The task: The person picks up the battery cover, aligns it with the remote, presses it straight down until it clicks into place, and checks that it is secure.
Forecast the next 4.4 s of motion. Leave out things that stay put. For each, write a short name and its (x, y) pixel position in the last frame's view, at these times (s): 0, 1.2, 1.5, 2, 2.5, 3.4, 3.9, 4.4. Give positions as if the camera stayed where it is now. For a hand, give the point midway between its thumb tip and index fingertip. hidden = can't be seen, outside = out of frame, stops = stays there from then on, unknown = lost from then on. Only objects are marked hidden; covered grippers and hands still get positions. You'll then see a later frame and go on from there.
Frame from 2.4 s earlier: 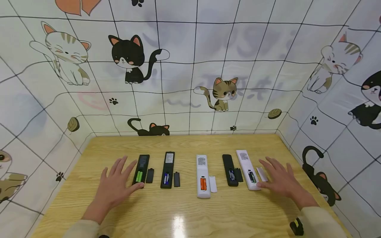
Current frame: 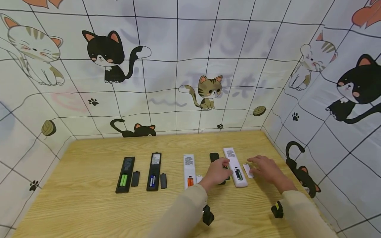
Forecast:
long white remote control: (235, 167) (235, 165) (235, 165) (236, 165) (239, 166) (242, 164) (230, 155) (210, 153)
white battery cover: (248, 171) (248, 171) (248, 171) (248, 170) (250, 171) (251, 170) (246, 169) (233, 166)
left hand: (234, 167) (240, 172) (240, 171) (244, 172) (244, 171) (241, 165) (234, 161) (213, 159)
right hand: (251, 166) (249, 167) (249, 167) (249, 169) (251, 170) (252, 167) (247, 165) (234, 163)

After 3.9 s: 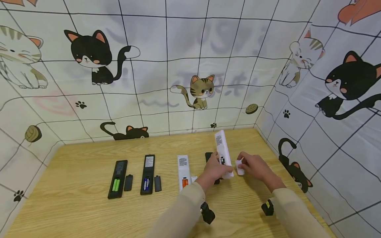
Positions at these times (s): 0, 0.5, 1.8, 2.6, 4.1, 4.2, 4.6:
long white remote control: (224, 155) (204, 154) (165, 176) (167, 184) stops
white battery cover: (240, 167) (228, 166) (196, 178) (192, 184) (168, 197) stops
left hand: (228, 160) (208, 159) (167, 170) stops
right hand: (241, 163) (228, 162) (197, 175) (193, 181) (169, 193) stops

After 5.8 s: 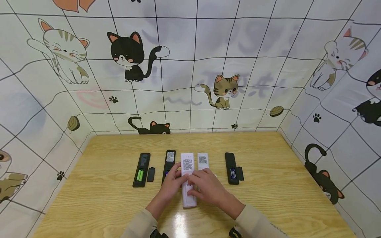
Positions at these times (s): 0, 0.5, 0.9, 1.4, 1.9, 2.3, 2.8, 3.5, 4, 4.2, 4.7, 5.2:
long white remote control: (189, 180) (189, 180) (188, 181) (188, 181) (188, 181) (187, 181) (187, 181) (190, 176) (191, 170) (195, 168) (209, 165) (234, 165)
white battery cover: (189, 194) (189, 194) (189, 195) (189, 195) (189, 195) (189, 195) (189, 195) (193, 189) (194, 181) (197, 179) (212, 177) (237, 177)
left hand: (189, 167) (190, 168) (189, 168) (189, 168) (188, 168) (188, 168) (189, 168) (190, 163) (190, 158) (193, 156) (206, 155) (232, 156)
right hand: (191, 191) (194, 183) (193, 183) (192, 186) (192, 187) (191, 187) (191, 187) (197, 177) (215, 166) (221, 163) (239, 157) (259, 157)

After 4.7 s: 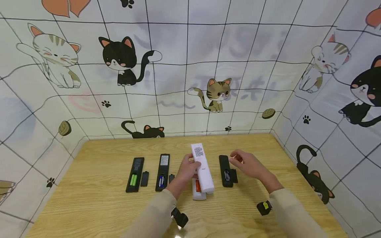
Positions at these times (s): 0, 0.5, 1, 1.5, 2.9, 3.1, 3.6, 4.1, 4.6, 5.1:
long white remote control: (202, 168) (227, 167) (244, 170) (249, 172) (247, 180) stops
white battery cover: (205, 179) (230, 178) (248, 183) (254, 185) (251, 189) stops
rounded black remote control: (226, 171) (226, 171) (226, 171) (226, 171) (226, 171) (226, 171) (226, 171) (226, 171) (223, 163) (224, 159)
left hand: (200, 158) (226, 159) (245, 165) (251, 170) (242, 168) (235, 161) (221, 159) (221, 162) (225, 161) (227, 161)
right hand: (232, 159) (252, 159) (264, 160) (263, 162) (252, 161) (249, 162) (240, 168) (237, 173) stops

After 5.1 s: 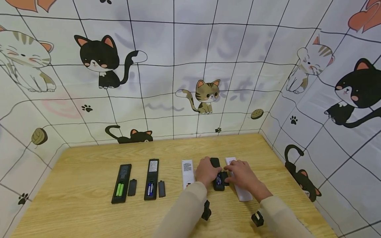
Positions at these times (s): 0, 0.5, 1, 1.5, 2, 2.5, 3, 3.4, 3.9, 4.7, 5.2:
rounded black remote control: (217, 174) (218, 173) (219, 173) (218, 175) (216, 176) (215, 175) (211, 176) (211, 182) (206, 190) (174, 214) (161, 213)
black battery cover: (226, 178) (225, 178) (226, 178) (226, 178) (227, 177) (226, 177) (225, 177) (224, 178) (223, 179) (211, 183) (201, 187)
left hand: (218, 164) (218, 165) (219, 165) (217, 162) (217, 161) (215, 158) (211, 157) (211, 156) (208, 157) (186, 172) (175, 174)
right hand: (227, 175) (227, 176) (226, 177) (227, 177) (227, 177) (227, 175) (226, 173) (224, 174) (224, 175) (212, 179) (202, 183)

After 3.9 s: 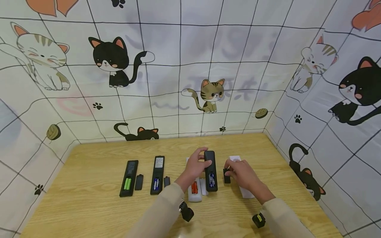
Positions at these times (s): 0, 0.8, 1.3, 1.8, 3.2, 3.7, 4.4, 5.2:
rounded black remote control: (211, 171) (187, 186) (177, 188) stops
black battery cover: (227, 176) (216, 179) (206, 183) (203, 184) (179, 195) (179, 196) stops
left hand: (212, 154) (191, 168) (180, 170) stops
right hand: (227, 172) (216, 175) (207, 179) (203, 181) (179, 190) (179, 192) stops

